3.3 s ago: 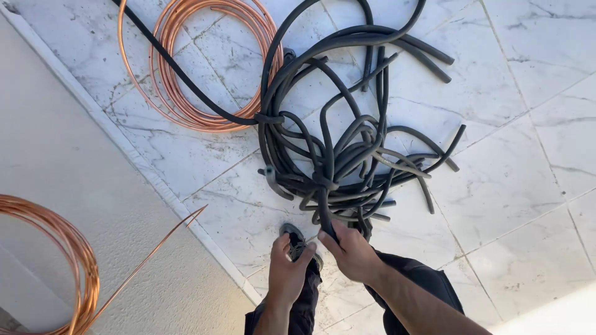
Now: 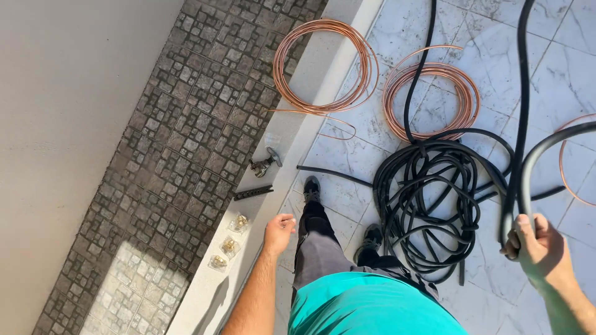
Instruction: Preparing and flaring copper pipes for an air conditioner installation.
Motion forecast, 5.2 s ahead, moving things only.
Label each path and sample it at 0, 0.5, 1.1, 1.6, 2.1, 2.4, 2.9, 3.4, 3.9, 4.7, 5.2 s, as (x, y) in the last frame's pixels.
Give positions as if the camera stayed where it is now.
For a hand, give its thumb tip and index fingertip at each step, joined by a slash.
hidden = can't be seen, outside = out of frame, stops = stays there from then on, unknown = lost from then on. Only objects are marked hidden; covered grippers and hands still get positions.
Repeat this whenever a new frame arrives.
black foam insulation tube: (523, 177) (399, 260) (424, 227) (417, 168) (328, 223) (306, 284) outside (345, 323) outside outside outside
cut length of copper pipe: (331, 118) (325, 118) (305, 112) (321, 144) (323, 329) outside outside outside outside outside outside
left hand: (295, 221)/(294, 217) (290, 118)/(293, 122) (269, 106)/(280, 111) (326, 262)/(331, 270) unknown
right hand: (526, 218)/(522, 238) (313, 137)/(309, 131) (426, 237)/(431, 245) (411, 143)/(403, 152) (335, 245)/(332, 258) outside (283, 331)/outside (403, 206)/(388, 165) (341, 333)/(341, 325) outside outside

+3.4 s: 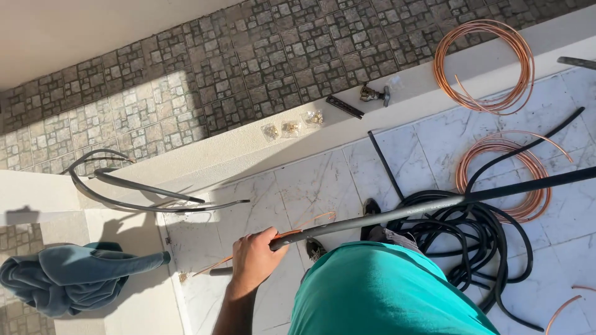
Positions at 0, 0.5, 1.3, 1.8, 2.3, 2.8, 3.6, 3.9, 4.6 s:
black foam insulation tube: (419, 208) (324, 234) (349, 211) (388, 220) (374, 224) (371, 222) (436, 223) (506, 196) (431, 203)
cut length of copper pipe: (251, 249) (284, 237) (271, 221) (242, 238) (240, 240) (249, 242) (373, 235) (345, 221) (311, 232)
left hand: (289, 244)/(274, 244) (308, 240)/(293, 237) (330, 236)/(320, 226) (322, 218)/(301, 226) (336, 223)/(312, 229) (355, 241)/(339, 225) (353, 245)/(348, 250) (300, 232)/(291, 236) (258, 244)/(246, 235)
right hand: (578, 147)/(586, 114) (397, 220)/(397, 217) (356, 249)/(346, 209) (395, 236)/(393, 215) (381, 239)/(376, 214) (366, 245)/(366, 225) (463, 231)/(447, 214) (508, 211)/(507, 190) (425, 210)/(425, 198)

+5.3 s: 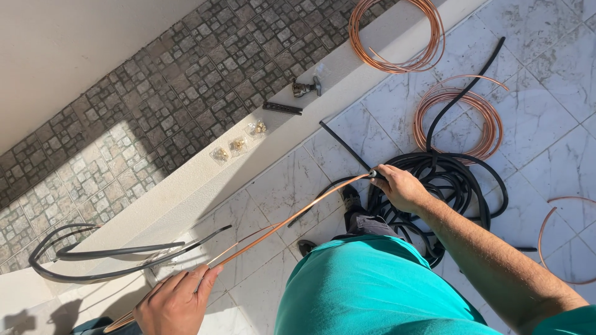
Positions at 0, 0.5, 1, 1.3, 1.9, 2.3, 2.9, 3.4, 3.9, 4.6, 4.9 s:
black foam insulation tube: (377, 175) (373, 181) (363, 183) (369, 193) (365, 180) (361, 168) (354, 182) (289, 234) (305, 193) (270, 203) (253, 139)
cut length of copper pipe: (251, 244) (242, 254) (233, 256) (199, 286) (258, 249) (222, 282) (246, 260) (201, 293) (236, 243) (210, 270) (215, 318)
left hand: (214, 271)/(204, 264) (214, 275)/(200, 269) (209, 269)/(197, 262) (290, 256)/(270, 241) (276, 248)/(260, 238) (295, 232)/(273, 223) (280, 252)/(236, 234) (246, 258)/(237, 233) (212, 248)/(199, 223) (203, 277)/(184, 268) (185, 259)/(171, 256)
right hand: (371, 182)/(374, 174) (366, 185)/(366, 177) (333, 221)/(336, 205) (299, 247)/(298, 228) (313, 232)/(308, 217) (300, 233)/(297, 220) (298, 238)/(281, 222) (306, 240)/(311, 214) (315, 197)/(331, 166) (332, 194)/(326, 153) (321, 166)/(342, 142)

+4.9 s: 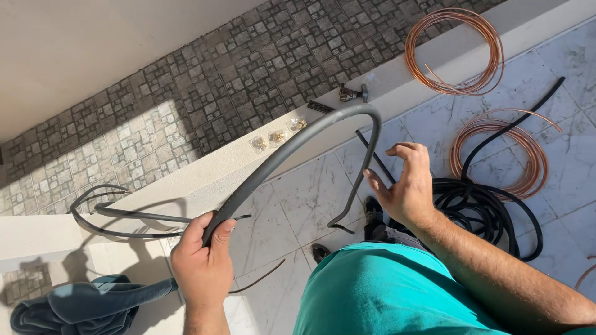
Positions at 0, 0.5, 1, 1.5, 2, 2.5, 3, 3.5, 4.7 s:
black foam insulation tube: (317, 126) (187, 79) (198, 247) (238, 244) (155, 241) (151, 242) (213, 258) (249, 261) (212, 266)
cut length of copper pipe: (253, 282) (255, 281) (248, 273) (250, 276) (300, 222) (290, 212) (304, 224) (309, 228) (293, 277)
left hand: (236, 222)/(223, 218) (130, 193)/(164, 190) (97, 270)/(128, 263) (192, 265)/(211, 267) (185, 238)/(135, 233) (123, 231)/(113, 251) (207, 248)/(179, 273) (278, 254)/(262, 251) (248, 300)/(217, 314)
right hand: (373, 164)/(399, 143) (329, 282)/(327, 267) (331, 271)/(346, 274) (306, 285)/(318, 282) (409, 236)/(410, 249) (363, 220)/(355, 216) (322, 224)/(330, 219) (313, 234)/(319, 222) (351, 251)/(366, 246)

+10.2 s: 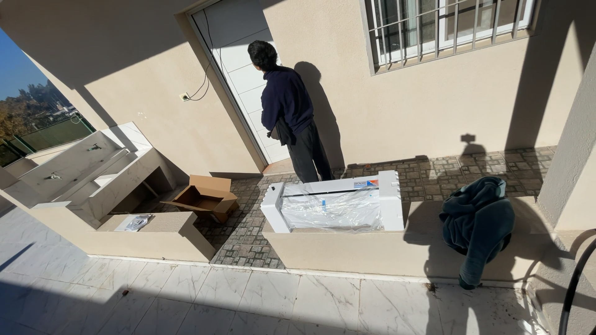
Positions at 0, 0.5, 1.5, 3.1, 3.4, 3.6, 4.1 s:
black foam insulation tube: hidden outside outside hidden (548, 313) outside outside

